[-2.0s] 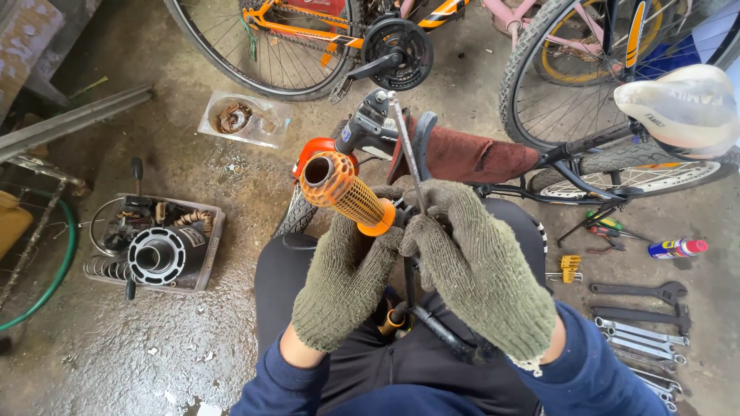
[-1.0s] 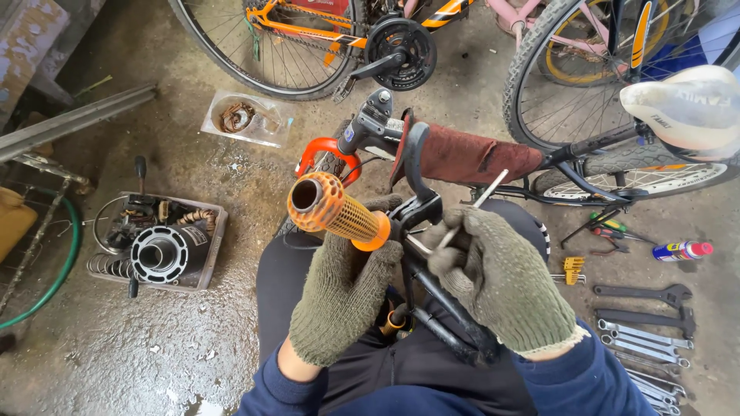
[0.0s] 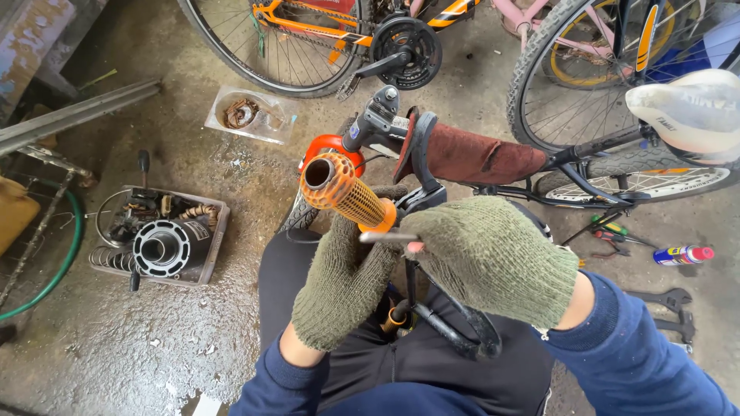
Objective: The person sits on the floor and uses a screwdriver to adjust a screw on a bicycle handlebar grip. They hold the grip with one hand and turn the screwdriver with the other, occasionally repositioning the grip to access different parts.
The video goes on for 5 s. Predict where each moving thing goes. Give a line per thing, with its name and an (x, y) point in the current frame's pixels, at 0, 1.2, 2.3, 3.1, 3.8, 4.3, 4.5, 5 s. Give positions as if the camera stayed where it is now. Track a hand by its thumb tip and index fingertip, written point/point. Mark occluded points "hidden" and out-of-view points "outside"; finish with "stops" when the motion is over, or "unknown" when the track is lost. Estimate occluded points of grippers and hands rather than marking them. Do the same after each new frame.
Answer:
silver L-shaped hex key: (395, 238) (475, 214) (511, 225) (474, 168) (489, 168) (491, 190) (503, 220) (534, 251)
left hand: (393, 244)/(388, 210) (387, 257)/(385, 214) (390, 260)/(391, 219) (387, 251)/(386, 214) (391, 248)/(386, 209) stops
right hand: (415, 246)/(410, 234) (468, 223)/(454, 227) (478, 243)/(454, 243) (454, 203)/(436, 218) (467, 203)/(443, 206) (460, 209)/(438, 199) (454, 229)/(443, 218) (445, 259)/(440, 241)

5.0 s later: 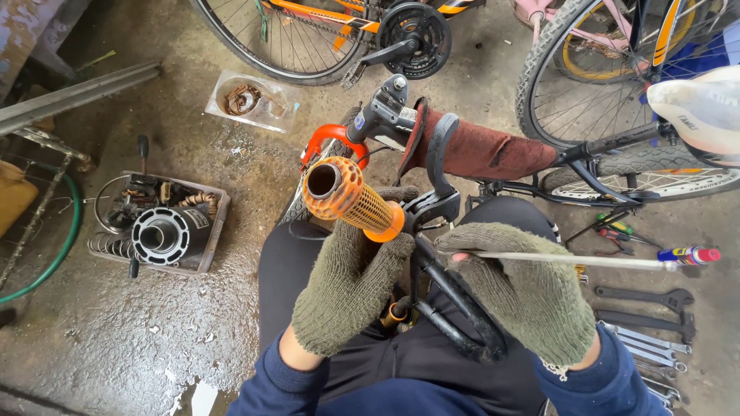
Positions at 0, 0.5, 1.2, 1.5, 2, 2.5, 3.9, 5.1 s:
silver L-shaped hex key: (549, 258) (522, 221) (398, 201) (448, 173) (497, 216) (526, 219) (489, 165) (548, 184)
black handlebar with orange grip and brake lever: (401, 230) (404, 234) (404, 237) (409, 233) (409, 237) (400, 238) (472, 245) (503, 282)
left hand: (400, 249)/(399, 212) (405, 254)/(400, 221) (411, 257)/(407, 230) (413, 250)/(406, 221) (410, 257)/(405, 220) (399, 260)/(398, 219) (480, 277)/(464, 217) (467, 296)/(468, 251)
right hand: (454, 263)/(450, 244) (451, 263)/(454, 240) (432, 257)/(419, 232) (432, 247)/(440, 233) (482, 228)/(463, 224) (503, 238)/(484, 233) (486, 193)/(469, 182) (510, 237)/(487, 205)

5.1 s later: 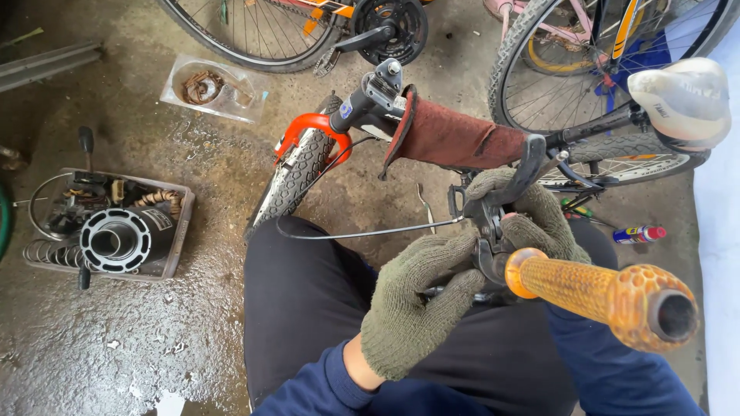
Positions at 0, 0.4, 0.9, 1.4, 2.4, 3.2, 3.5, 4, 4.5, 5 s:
silver L-shaped hex key: (546, 170) (557, 185) (584, 209) (545, 207) (628, 302) (556, 328) (532, 326) (555, 341) (535, 344) (529, 344)
black handlebar with orange grip and brake lever: (506, 270) (510, 279) (509, 299) (487, 304) (442, 275) (441, 274) (433, 267) (425, 266) (432, 270) (442, 278)
left hand: (474, 287)/(475, 241) (464, 278)/(472, 252) (457, 304)/(473, 248) (443, 300)/(462, 286) (448, 258)/(469, 237) (444, 260)/(465, 233) (440, 259)/(460, 235) (428, 258)/(448, 235) (442, 265)/(461, 235) (435, 262)/(456, 243)
right hand: (508, 225)/(483, 192) (513, 238)/(489, 201) (515, 247)/(500, 210) (494, 250)/(474, 214) (545, 270)/(548, 258) (509, 300)/(509, 259) (486, 266)/(486, 262) (517, 294)/(508, 259) (516, 301)/(498, 273) (506, 294)/(492, 280)

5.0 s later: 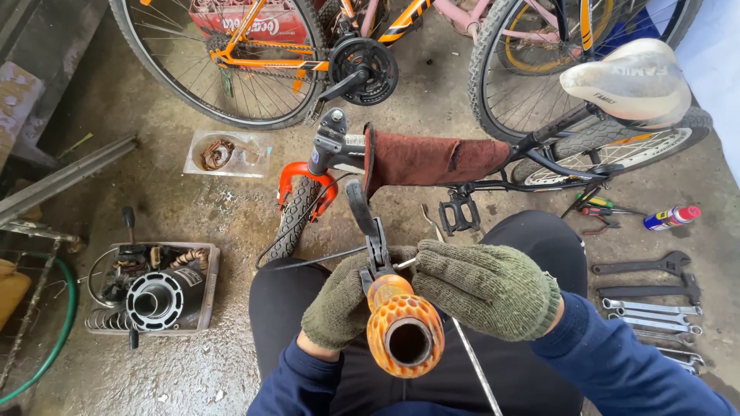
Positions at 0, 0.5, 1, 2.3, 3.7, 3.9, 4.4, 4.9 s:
silver L-shaped hex key: (465, 340) (474, 339) (474, 365) (397, 206) (443, 350) (441, 346) (448, 384) (461, 278)
black handlebar with orange grip and brake lever: (387, 289) (390, 291) (393, 289) (414, 311) (378, 305) (378, 298) (379, 292) (386, 302)
left hand: (373, 275)/(402, 255) (386, 276)/(407, 257) (384, 276)/(408, 253) (387, 301)/(417, 271) (387, 291)/(404, 264) (398, 309)/(402, 276) (387, 289)/(403, 263) (359, 294)/(396, 266)
right hand: (443, 295)/(418, 283) (445, 298)/(427, 273) (443, 315)/(432, 280) (422, 248)/(431, 274) (419, 308)/(411, 291) (413, 303)/(411, 284) (420, 316)/(416, 289) (424, 300)/(423, 277)

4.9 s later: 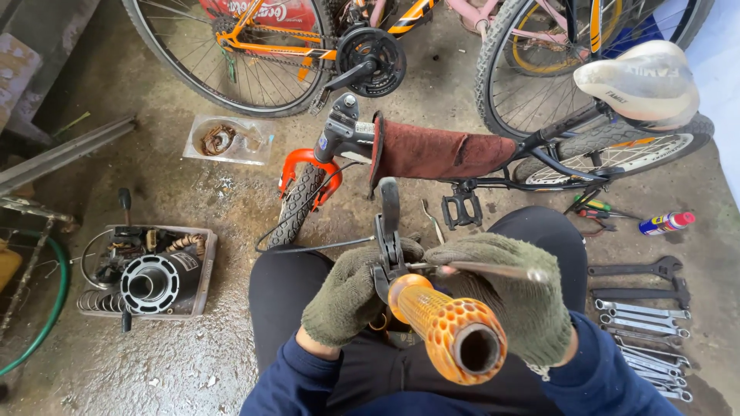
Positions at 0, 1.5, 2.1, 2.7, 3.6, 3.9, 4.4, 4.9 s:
silver L-shaped hex key: (480, 268) (430, 195) (534, 238) (463, 399) (480, 340) (495, 262) (500, 254) (472, 186)
black handlebar with orange grip and brake lever: (401, 290) (427, 296) (391, 295) (395, 290) (398, 289) (403, 286) (408, 275) (422, 288)
left hand: (376, 281)/(411, 255) (387, 287)/(422, 259) (386, 273)/(414, 255) (385, 268)/(413, 254) (371, 268)/(416, 258) (381, 262)/(420, 257) (383, 253)/(417, 244) (398, 268)/(430, 254)
right hand: (440, 289)/(442, 266) (450, 251)/(430, 248) (467, 264)/(482, 252) (443, 320)/(433, 292) (440, 292)/(443, 281) (439, 283)/(448, 263) (476, 266)/(450, 248) (467, 227)/(463, 261)

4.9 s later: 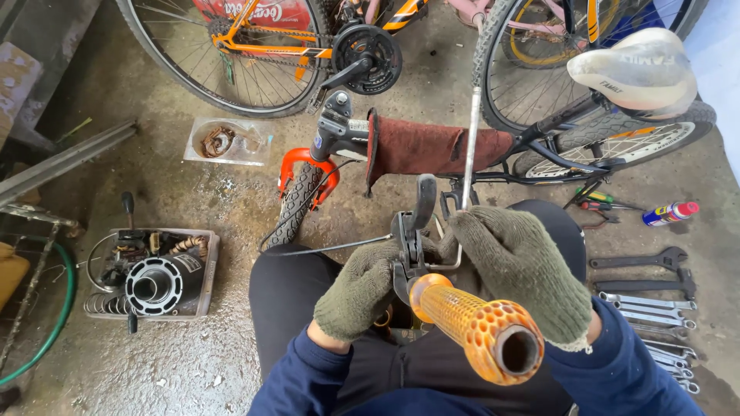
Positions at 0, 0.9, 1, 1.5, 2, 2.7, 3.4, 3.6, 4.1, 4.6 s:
silver L-shaped hex key: (467, 185) (476, 191) (483, 214) (448, 270) (455, 278) (454, 277) (408, 266) (418, 266) (434, 268) (447, 276)
black handlebar with orange grip and brake lever: (420, 289) (388, 281) (380, 283) (367, 290) (377, 298) (384, 292) (365, 267) (359, 270) (357, 274) (363, 280)
left hand: (394, 269)/(427, 254) (361, 263)/(401, 249) (381, 267)/(405, 252) (382, 289)/(398, 253) (393, 288)/(408, 262) (364, 270)/(404, 264) (381, 282)/(394, 241) (345, 258)/(370, 241) (366, 271)/(383, 242) (375, 279)/(390, 262)
right hand: (463, 227)/(460, 261) (501, 226)/(488, 201) (508, 244)/(502, 216) (488, 283)/(474, 260) (495, 286)/(473, 259) (486, 293)/(483, 276) (473, 323)/(427, 275) (474, 306)/(434, 270) (485, 283)/(464, 258) (500, 254)/(464, 244)

